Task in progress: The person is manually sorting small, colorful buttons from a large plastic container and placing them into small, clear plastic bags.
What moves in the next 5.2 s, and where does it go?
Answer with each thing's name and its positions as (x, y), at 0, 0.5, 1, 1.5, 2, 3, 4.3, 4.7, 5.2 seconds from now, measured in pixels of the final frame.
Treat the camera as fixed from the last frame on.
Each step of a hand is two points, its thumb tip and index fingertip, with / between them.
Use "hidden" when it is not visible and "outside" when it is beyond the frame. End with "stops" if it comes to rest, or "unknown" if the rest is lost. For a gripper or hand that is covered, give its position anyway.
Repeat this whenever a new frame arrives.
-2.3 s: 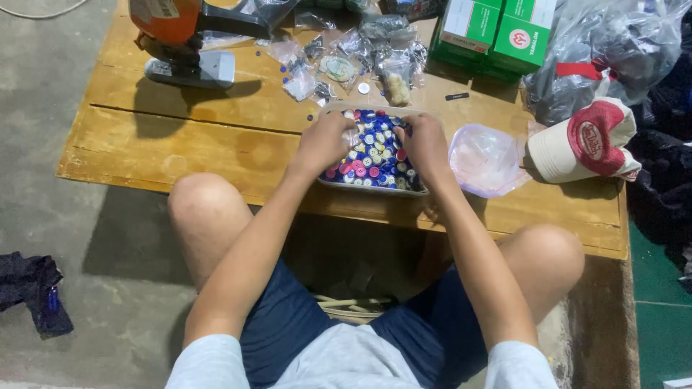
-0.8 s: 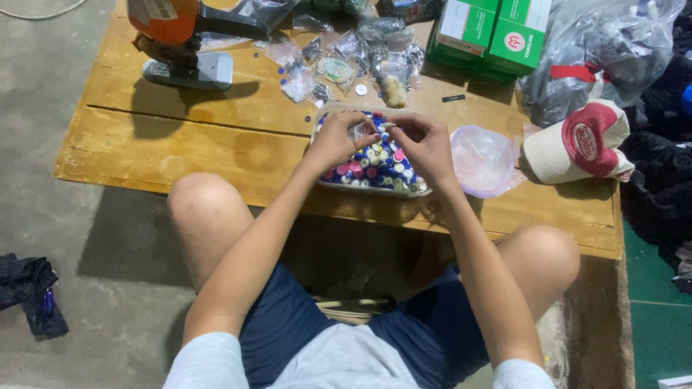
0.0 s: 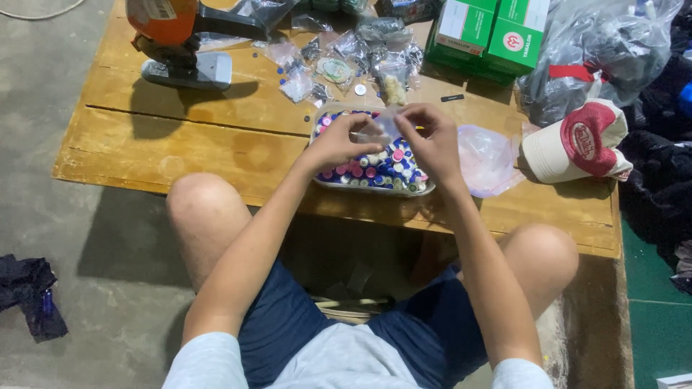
small clear plastic bag: (378, 126) (377, 123) (344, 103) (351, 110) (363, 117) (367, 126) (367, 126) (358, 124) (355, 123)
left hand: (382, 150)/(381, 131) (391, 145)/(388, 104) (343, 97)/(351, 100) (370, 114)/(355, 119) (378, 113)/(378, 113) (388, 116)/(387, 126) (387, 134)/(381, 127) (379, 132)/(378, 129) (373, 128)/(372, 123)
right hand: (394, 117)/(398, 118) (391, 117)/(396, 114) (411, 137)/(404, 133) (410, 141)/(408, 136) (396, 132)/(396, 123) (408, 157)/(407, 149) (389, 137)/(384, 130) (388, 128)/(380, 122) (393, 127)/(383, 121)

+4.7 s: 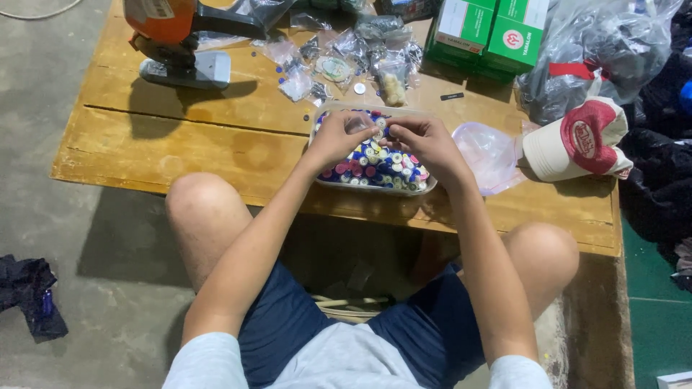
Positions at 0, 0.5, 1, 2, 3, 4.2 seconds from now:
small clear plastic bag: (358, 123) (355, 121) (352, 124) (348, 115) (374, 129) (378, 127)
left hand: (380, 131)/(378, 127) (373, 127)/(373, 122) (362, 126)/(357, 130) (374, 103)/(361, 121) (385, 141)/(379, 126) (389, 149)/(391, 122)
right hand: (388, 127)/(380, 121) (394, 126)/(383, 120) (411, 131)/(399, 126) (386, 143)/(383, 134) (385, 124)/(383, 120) (384, 119)/(388, 121)

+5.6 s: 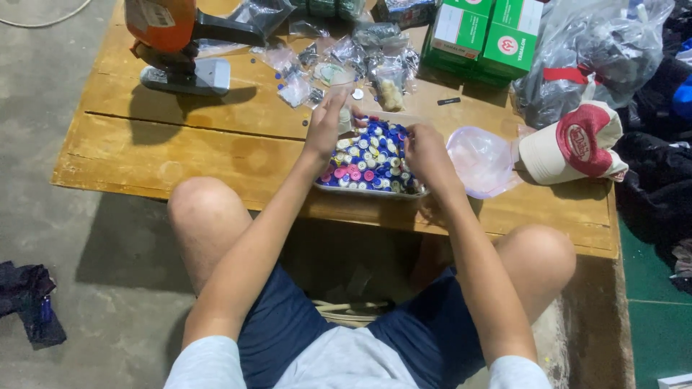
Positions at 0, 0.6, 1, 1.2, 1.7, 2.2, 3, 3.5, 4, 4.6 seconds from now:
small clear plastic bag: (345, 109) (296, 86) (291, 96) (296, 101) (342, 116) (343, 119) stops
left hand: (343, 88)/(359, 94) (311, 81)/(311, 78) (306, 92)/(302, 84) (320, 98)/(310, 95) (358, 115)/(353, 117) (358, 118)/(351, 126) stops
right hand: (405, 140)/(405, 132) (406, 153)/(411, 147) (406, 144)/(407, 137) (405, 139)/(405, 131) (406, 139)/(396, 129) (405, 137)/(391, 128) (404, 147)/(404, 132) (402, 148)/(397, 142) (407, 138)/(404, 132) (403, 140)/(404, 128)

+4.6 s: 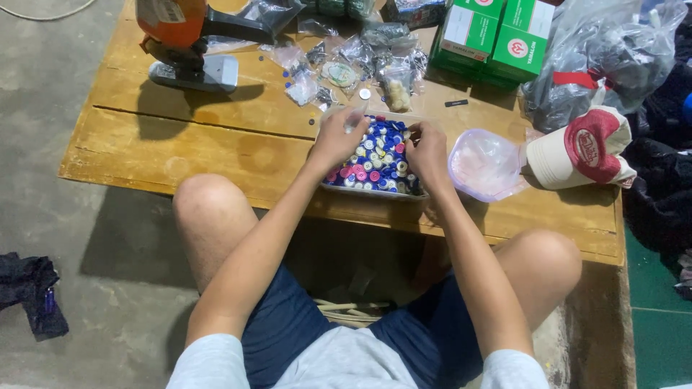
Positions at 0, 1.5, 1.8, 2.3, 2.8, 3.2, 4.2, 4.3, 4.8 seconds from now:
small clear plastic bag: (354, 120) (355, 122) (360, 125) (367, 130) (364, 127) (364, 127) (372, 129) (371, 127) (363, 125)
small cream button: hidden (406, 129) (395, 130) (388, 132) (385, 128) (385, 128) (392, 127) (393, 127) hidden
left hand: (365, 119)/(364, 124) (371, 122)/(368, 123) (376, 128)/(376, 123) (382, 134)/(381, 128) (378, 129)/(378, 124) (378, 130)/(378, 124) (388, 128)/(390, 120) (388, 130)/(391, 118) (384, 130)/(381, 121)
right hand: (410, 141)/(411, 129) (403, 131)/(405, 126) (393, 133)/(396, 125) (385, 130)/(387, 126) (385, 132)/(385, 119) (388, 132)/(387, 120) (393, 128)/(393, 129) (393, 125)/(394, 129) (396, 133)/(395, 120)

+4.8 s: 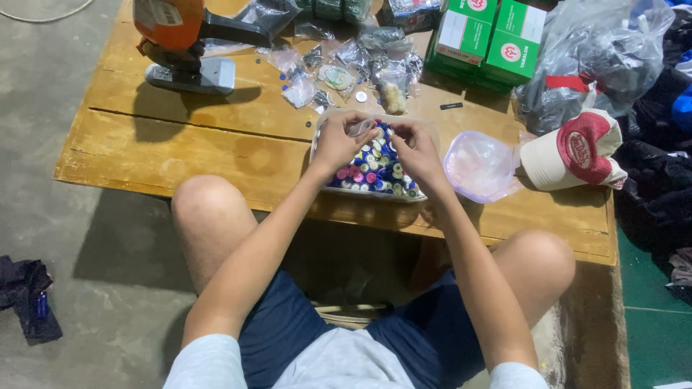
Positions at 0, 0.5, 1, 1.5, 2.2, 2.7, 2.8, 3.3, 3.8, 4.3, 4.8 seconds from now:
small clear plastic bag: (360, 128) (364, 132) (366, 130) (359, 118) (351, 129) (356, 145) (356, 146) (351, 142) (349, 152) (346, 160) (342, 166)
left hand: (380, 133)/(377, 123) (377, 134)/(378, 123) (380, 132)/(381, 120) (379, 118)/(378, 113) (366, 133)/(350, 136) (361, 157)/(361, 140) (361, 158)/(361, 142) (355, 150)/(357, 138) (354, 173)/(356, 147) (347, 177)/(352, 160) (343, 176)/(338, 177)
right hand: (392, 135)/(391, 122) (391, 139)/(390, 131) (382, 129)/(392, 115) (386, 130)/(392, 123) (407, 139)/(404, 123) (383, 168)/(379, 157) (381, 169)/(378, 160) (373, 174)/(371, 157) (388, 154)/(386, 144) (396, 163)/(400, 156) (409, 182)/(416, 171)

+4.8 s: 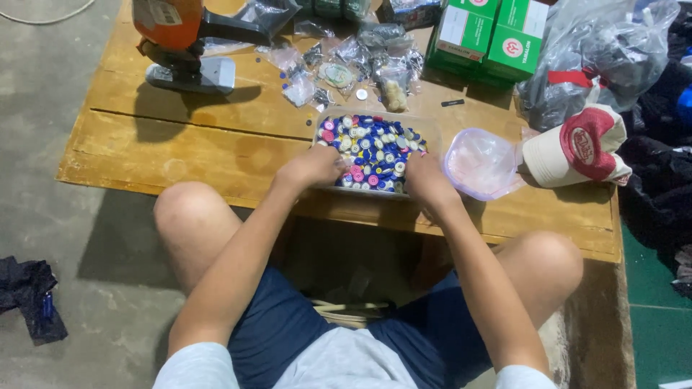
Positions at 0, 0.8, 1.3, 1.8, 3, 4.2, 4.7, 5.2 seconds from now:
small clear plastic bag: (343, 164) (353, 162) (361, 146) (355, 139) (366, 147) (374, 154) (364, 142) (364, 143)
left hand: (344, 175)/(339, 175) (355, 169)/(354, 170) (362, 155)/(360, 158) (360, 143)/(355, 151) (373, 159)/(374, 142) (381, 170)/(386, 148) (378, 147)/(377, 143) (371, 148)/(372, 139)
right hand: (410, 180)/(417, 169) (408, 170)/(404, 174) (398, 167)/(388, 166) (393, 161)/(384, 157) (396, 163)/(386, 159) (389, 154)/(385, 151) (394, 154)/(390, 150) (400, 153)/(399, 144)

